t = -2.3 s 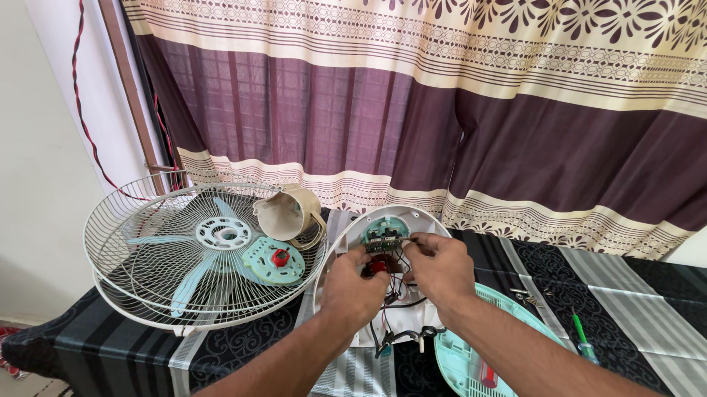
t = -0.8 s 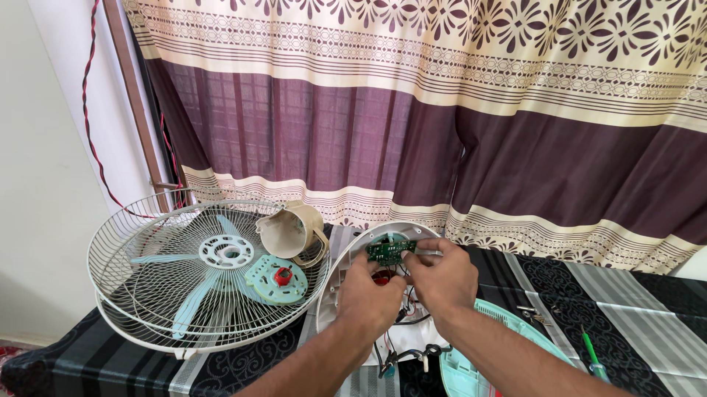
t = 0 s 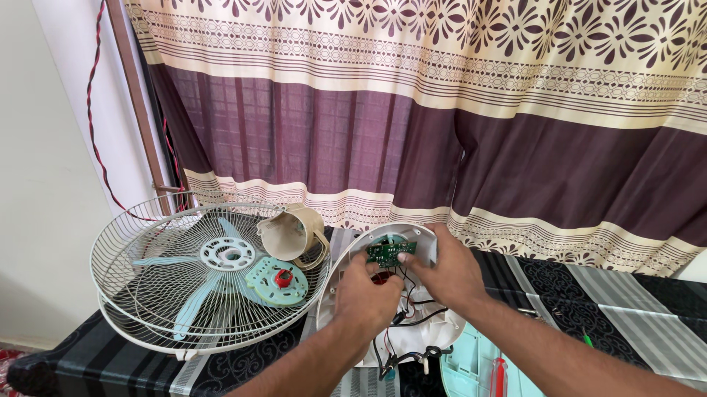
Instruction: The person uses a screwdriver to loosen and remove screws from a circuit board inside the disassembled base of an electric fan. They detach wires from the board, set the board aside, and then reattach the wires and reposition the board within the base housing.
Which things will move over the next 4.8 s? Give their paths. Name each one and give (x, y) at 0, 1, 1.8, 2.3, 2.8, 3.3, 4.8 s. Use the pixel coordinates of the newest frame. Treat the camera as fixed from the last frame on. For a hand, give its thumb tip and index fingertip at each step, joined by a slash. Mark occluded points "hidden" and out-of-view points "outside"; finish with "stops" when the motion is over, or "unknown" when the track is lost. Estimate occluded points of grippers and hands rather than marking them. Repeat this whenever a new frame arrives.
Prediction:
left hand: (398, 282)/(373, 259) (383, 260)/(364, 230) (385, 255)/(365, 230) (377, 254)/(370, 226) (377, 254)/(366, 229) stops
right hand: (400, 256)/(424, 234) (399, 252)/(428, 244) (399, 250)/(430, 236) (402, 251)/(432, 240) (413, 249)/(429, 241) (413, 248)/(434, 244) (415, 254)/(435, 243)

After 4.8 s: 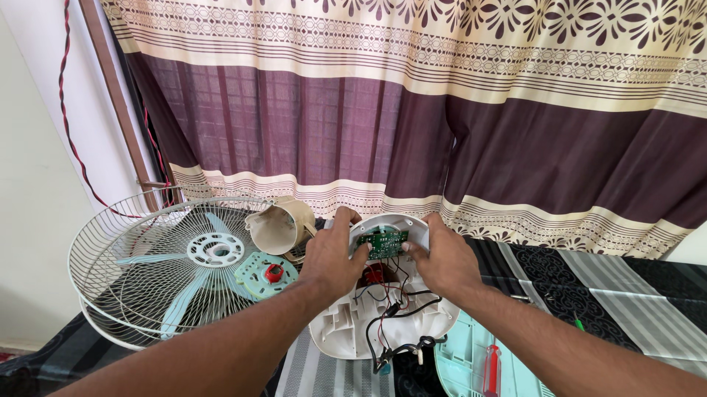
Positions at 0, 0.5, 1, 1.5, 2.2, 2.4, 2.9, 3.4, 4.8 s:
left hand: (365, 248)/(352, 223) (363, 250)/(353, 224) (364, 249)/(354, 220) (356, 254)/(355, 221) (363, 245)/(362, 210) (359, 246)/(357, 216) (363, 247)/(359, 216) (363, 248)/(359, 218) (361, 248)/(353, 217)

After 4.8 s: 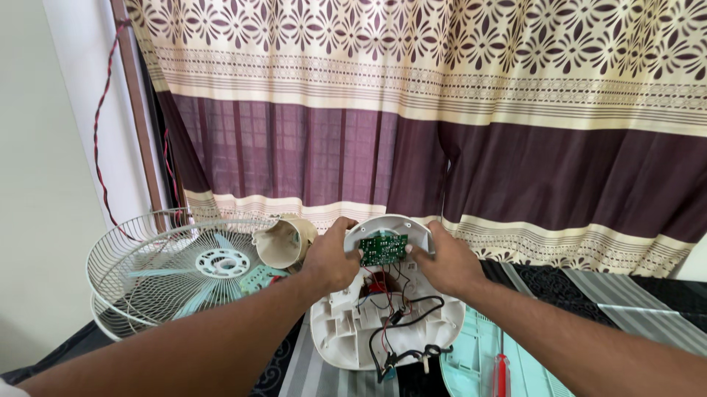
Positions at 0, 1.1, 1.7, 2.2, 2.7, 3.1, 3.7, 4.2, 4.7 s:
green circuit board: (382, 248) (386, 276) stops
white fan base housing: (386, 296) (372, 314) stops
left hand: (360, 253)/(352, 225) (367, 280)/(338, 235) (390, 289)/(374, 286) (427, 308)/(422, 298) (502, 320)/(497, 307) (541, 325)/(530, 319) (545, 313)/(541, 314) (550, 323)/(547, 323) (556, 317)/(553, 320)
right hand: (408, 248)/(424, 237) (428, 281)/(454, 253) (427, 291)/(439, 281) (447, 304)/(456, 300) (525, 317)/(524, 313) (568, 320)/(562, 317) (571, 324)/(570, 324) (577, 335)/(581, 334) (571, 327)/(571, 328)

